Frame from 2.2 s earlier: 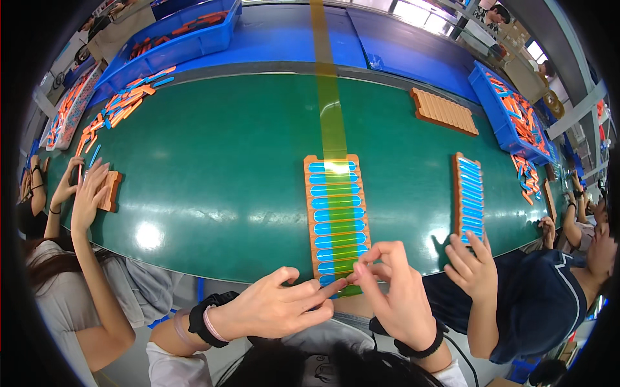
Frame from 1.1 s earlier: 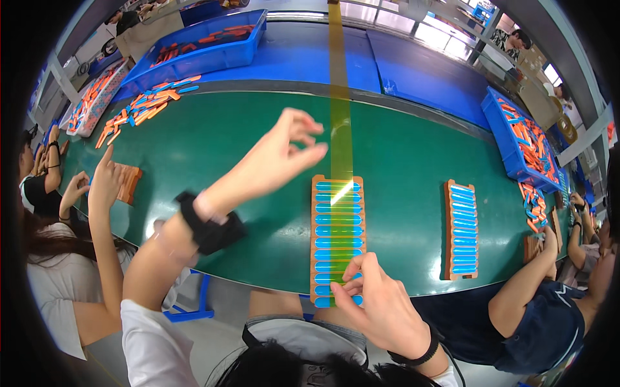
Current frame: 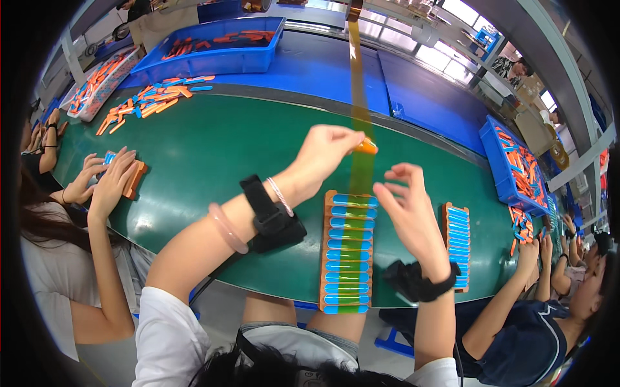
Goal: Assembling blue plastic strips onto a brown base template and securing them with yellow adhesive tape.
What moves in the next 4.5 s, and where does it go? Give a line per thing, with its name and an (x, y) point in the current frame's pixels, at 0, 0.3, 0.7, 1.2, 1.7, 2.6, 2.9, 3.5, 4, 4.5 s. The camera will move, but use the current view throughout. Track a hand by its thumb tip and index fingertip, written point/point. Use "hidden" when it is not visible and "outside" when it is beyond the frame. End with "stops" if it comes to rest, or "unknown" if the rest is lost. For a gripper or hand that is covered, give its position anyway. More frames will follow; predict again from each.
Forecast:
yellow adhesive tape with blue strips: (361, 174) (428, 184) (362, 194) (362, 194) (320, 182) (363, 183) (368, 207) (360, 215) (359, 219) (356, 218)
brown grooved base template: (348, 250) (348, 250) (317, 215) (262, 116) stops
brown grooved base template: (456, 247) (456, 247) (456, 247) (456, 247) (365, 228) (348, 220) (348, 220) (357, 251) (354, 246) (354, 246)
left hand: (362, 135)/(369, 145) (346, 153)/(350, 138) (290, 203)/(328, 188) (339, 192)/(322, 175) (316, 194)/(318, 201) (347, 319)/(345, 313) (330, 284)/(321, 253) (325, 318)/(320, 281) (323, 315)/(326, 317) (318, 317)/(318, 319)
right hand: (378, 187)/(394, 167) (475, 228)/(463, 182) (436, 275)/(473, 238) (446, 299)/(482, 264) (358, 284)/(399, 240) (356, 316)/(357, 311) (360, 325)/(361, 319) (365, 311)/(381, 308) (362, 312)/(380, 311) (388, 300)/(404, 295)

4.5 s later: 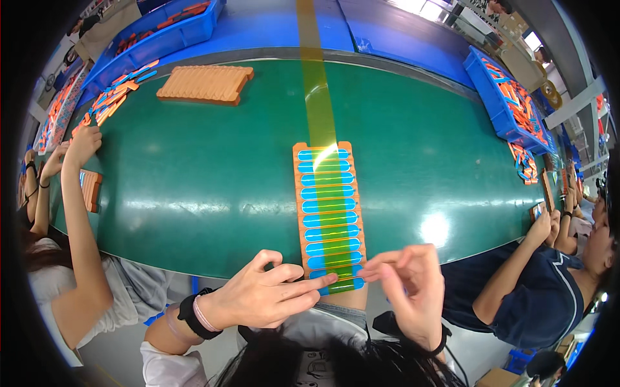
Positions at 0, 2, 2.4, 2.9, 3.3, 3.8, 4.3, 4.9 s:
yellow adhesive tape with blue strips: (326, 172) (322, 125) (318, 123) (324, 113) (327, 126) (321, 117) (324, 103) (201, 79)
left hand: (303, 296)/(302, 299) (324, 98)/(320, 108) (325, 85)/(328, 100) (320, 23)/(330, 41) (297, 63)/(284, 67) (310, 101)/(321, 111) (308, 79)/(315, 86) (183, 17)/(225, 1)
right hand: (380, 268)/(399, 260) (315, 106)/(336, 99) (346, 110)/(365, 99) (342, 166)/(336, 134) (349, 148)/(345, 160) (340, 131)/(342, 136) (351, 100)/(346, 113) (363, 120)/(369, 138)

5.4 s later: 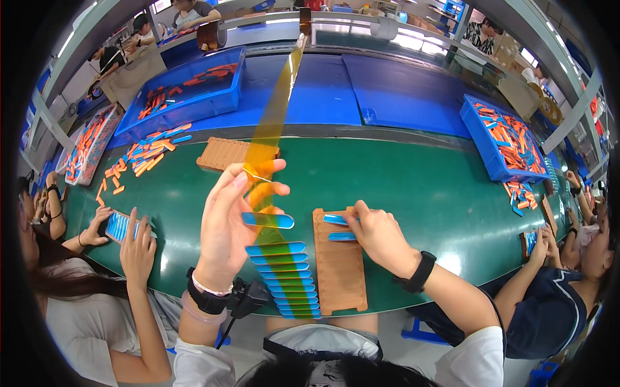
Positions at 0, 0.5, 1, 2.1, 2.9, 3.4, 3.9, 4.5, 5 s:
yellow adhesive tape with blue strips: (265, 205) (266, 212) (284, 214) (313, 196) (261, 200) (277, 205) (291, 234) (314, 224) (223, 216)
blue plastic strip: (343, 236) (344, 235) (328, 236) hidden (336, 236) stops
blue plastic strip: (268, 221) (270, 229) (284, 230) (317, 206) (344, 239) (335, 246) stops
left hand: (238, 175)/(260, 167) (248, 190)/(264, 181) (263, 193)/(279, 182) (294, 180)/(298, 181) (227, 167)/(253, 167) (251, 170)/(276, 166) (277, 199)/(276, 188) (316, 265)/(325, 262) (248, 258)/(259, 234)
right hand: (349, 217)/(358, 218) (352, 256)/(353, 236) (332, 270)/(330, 243) (340, 209)/(339, 213) (363, 229)/(363, 231) (347, 240)/(354, 231) (338, 273)/(333, 271) (335, 276)/(334, 269) (372, 248)/(369, 252)

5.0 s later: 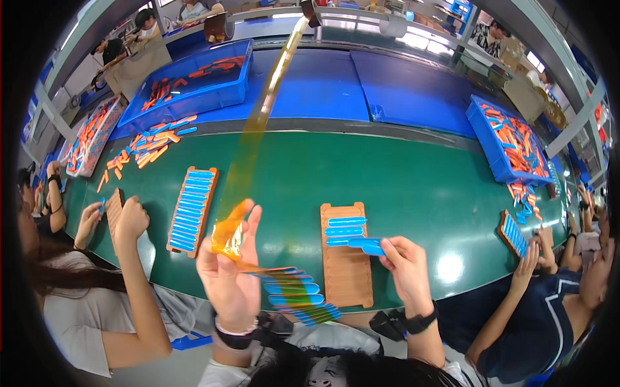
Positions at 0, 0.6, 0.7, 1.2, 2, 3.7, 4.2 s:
yellow adhesive tape with blue strips: (233, 208) (299, 216) (293, 216) (289, 213) (289, 215) hidden (293, 216)
blue plastic strip: (366, 243) (355, 257) (356, 254) (356, 254) (354, 251) (344, 252) (344, 252)
blue plastic strip: (374, 250) (355, 266) (355, 268) (351, 272) (346, 257) stops
left hand: (259, 252)/(270, 227) (275, 255)/(304, 252) (271, 257)/(300, 252) (268, 262)/(293, 257) (271, 265)/(294, 258) unknown
right hand: (379, 245)/(375, 248) (367, 257)/(373, 252) (368, 259)/(380, 243) (353, 297)/(360, 273) (336, 298)/(353, 261) (328, 286)/(347, 239) (336, 266)/(351, 222)

